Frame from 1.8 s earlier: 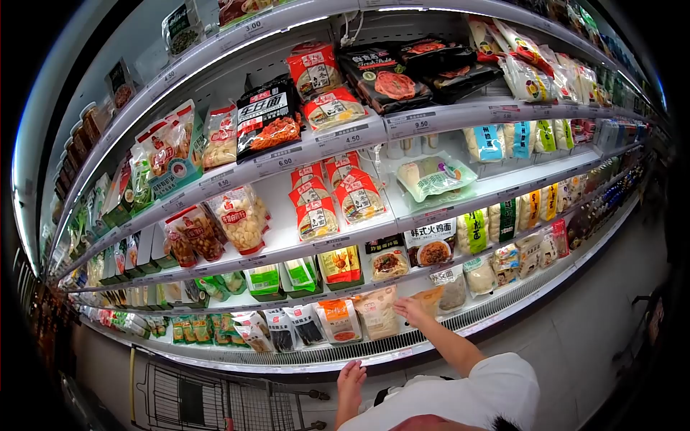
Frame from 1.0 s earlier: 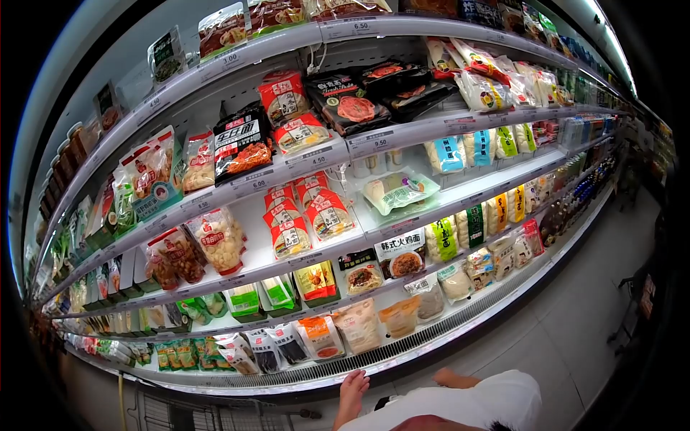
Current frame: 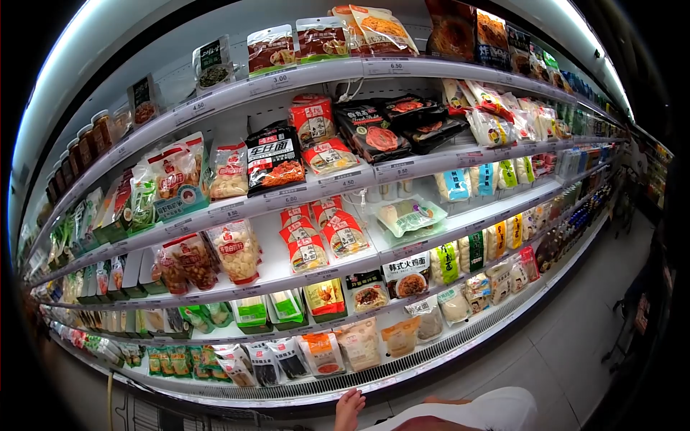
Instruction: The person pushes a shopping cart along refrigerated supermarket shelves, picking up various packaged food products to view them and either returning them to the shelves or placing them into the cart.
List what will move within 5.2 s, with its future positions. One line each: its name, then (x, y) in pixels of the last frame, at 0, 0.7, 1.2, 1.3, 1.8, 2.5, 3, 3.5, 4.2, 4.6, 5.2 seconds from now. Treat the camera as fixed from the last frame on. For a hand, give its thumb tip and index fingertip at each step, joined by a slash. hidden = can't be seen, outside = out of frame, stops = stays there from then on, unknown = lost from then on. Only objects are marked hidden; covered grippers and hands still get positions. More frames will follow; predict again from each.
metal shopping cart with yellow handle: (183, 420) (183, 420) (183, 420) (183, 420) (183, 420) hidden hidden outside outside outside outside
left hand: (358, 392)/(355, 388) (336, 390)/(334, 384) (320, 385)/(320, 382) (304, 390)/(296, 388) unknown
right hand: (416, 394)/(421, 396) (405, 394)/(410, 395) (396, 393)/(402, 394) (394, 394)/(400, 395) (390, 406)/(393, 404) (391, 414)/(395, 413) (394, 425)/(396, 423) stops

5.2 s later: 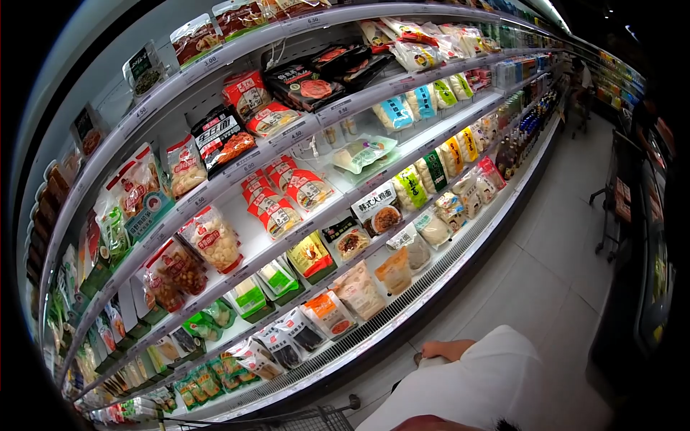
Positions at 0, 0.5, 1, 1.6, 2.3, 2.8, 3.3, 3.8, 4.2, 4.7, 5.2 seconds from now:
metal shopping cart with yellow handle: (307, 423) (291, 429) outside outside outside outside outside outside stops
pink rectangular luncheon meat pack with green label: outside outside outside outside outside outside outside outside (394, 397) (447, 250) (488, 191)
left hand: (352, 418)/(343, 420) (356, 425)/(351, 426) outside outside outside outside outside outside (404, 409)/(379, 403) (461, 259)/(434, 254) (484, 197)/(475, 194)
right hand: (422, 360)/(422, 357) (428, 358)/(429, 356) (426, 348)/(426, 344) (428, 331)/(427, 329) outside outside outside (384, 425)/(377, 415) (403, 379)/(374, 373) (460, 248)/(436, 235) (496, 200)/(482, 186)

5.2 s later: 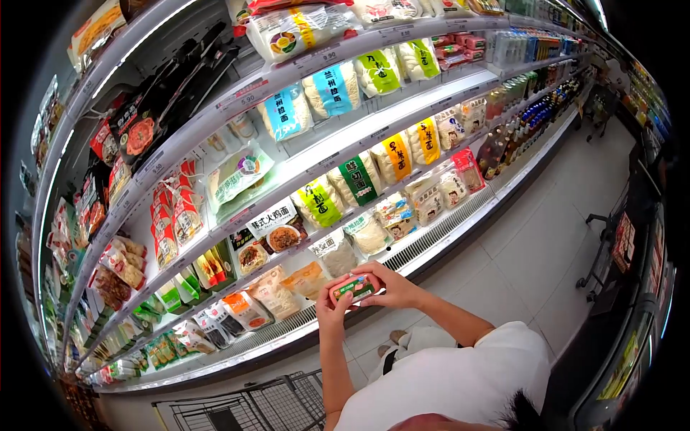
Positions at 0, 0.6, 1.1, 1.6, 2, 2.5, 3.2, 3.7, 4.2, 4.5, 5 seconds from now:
metal shopping cart with yellow handle: (248, 409) (248, 409) (248, 409) (248, 409) (248, 409) (248, 409) (248, 409) (248, 409) (248, 409) (251, 423) (255, 427)
pink rectangular luncheon meat pack with green label: (354, 289) (430, 220) (501, 54) (484, 37) (481, 37) (470, 38) hidden hidden hidden hidden hidden
left hand: (348, 293)/(341, 280) (399, 237)/(398, 229) (483, 136)/(467, 121) (484, 150)/(472, 143) (483, 155)/(473, 149) (481, 169)/(471, 163) (474, 273)/(458, 269) (452, 354)/(435, 356) (400, 427)/outside outside outside
right hand: (363, 305)/(354, 272) (416, 249)/(412, 221) (490, 83)/(486, 68) (476, 40)/(475, 31) (469, 37)/(474, 26) (464, 35)/(472, 24) (458, 93)/(474, 75) (390, 314)/(372, 304) (327, 401)/(305, 406) (314, 412)/(297, 412) (319, 420)/(316, 415)

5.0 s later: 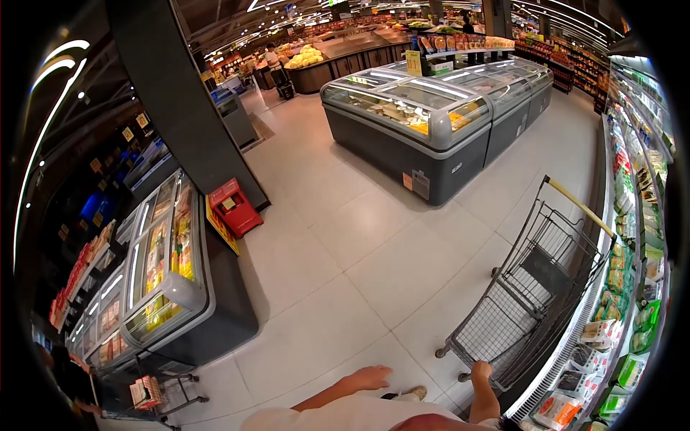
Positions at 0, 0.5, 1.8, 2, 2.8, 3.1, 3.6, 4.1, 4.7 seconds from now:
metal shopping cart with yellow handle: (523, 289) (502, 284) (449, 264) (444, 266) (393, 293) (378, 296) (369, 344) (397, 408) outside
left hand: (387, 386)/(392, 371) (378, 381)/(381, 366) (428, 397)/(430, 379) (441, 393)/(442, 372) (372, 400)/(367, 384) (335, 398)/(329, 390) (325, 428)/(314, 429) outside outside
right hand: (473, 365)/(476, 367) (419, 333)/(432, 317) (550, 295)/(552, 299) (535, 312)/(537, 315) (455, 352)/(464, 343) (433, 352)/(443, 360) (396, 430)/outside outside outside

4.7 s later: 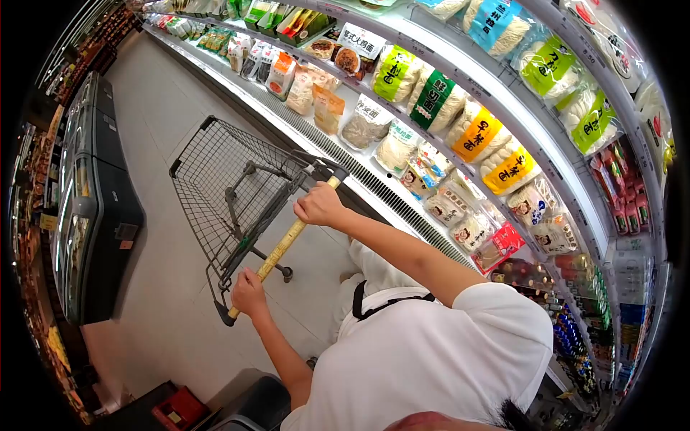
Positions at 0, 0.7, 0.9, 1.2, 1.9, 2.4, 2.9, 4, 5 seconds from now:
metal shopping cart with yellow handle: (239, 205) (297, 189) (304, 189) (321, 204) (353, 255) (373, 272) (385, 280) stops
left hand: (247, 269)/(249, 279) (285, 271)/(282, 280) (291, 277)/(289, 286) (301, 292)/(298, 298) (332, 333)/(326, 339) (348, 349)/(342, 354) (357, 359)/(352, 359) stops
right hand: (297, 205)/(311, 210) (352, 213)/(362, 219) (363, 221)/(372, 227) (377, 235)/(386, 241) (413, 287)/(419, 290) (433, 310)/(438, 307) (447, 319)/(450, 313) stops

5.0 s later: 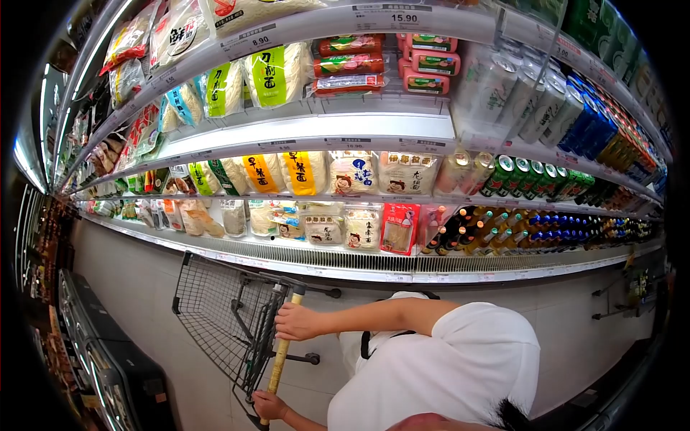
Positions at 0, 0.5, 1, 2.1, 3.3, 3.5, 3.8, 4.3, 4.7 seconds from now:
metal shopping cart with yellow handle: (232, 323) (232, 327) (228, 328) (199, 332) (198, 305) (201, 303) (197, 286) stops
left hand: (255, 391)/(262, 395) (255, 393)/(261, 397) (256, 392)/(261, 395) (260, 319)/(249, 307) (305, 270)/(298, 260) (303, 265)/(296, 255) (307, 197)/(293, 175) (338, 77)/(326, 49) (332, 82)/(326, 53)
right hand: (278, 336)/(288, 330) (277, 337)/(285, 331) (277, 338)/(283, 331) (266, 333)/(267, 326) (330, 94)/(333, 62) (331, 72)/(339, 43) (336, 76)/(349, 50) (342, 75)/(351, 51) (340, 79)/(346, 53)

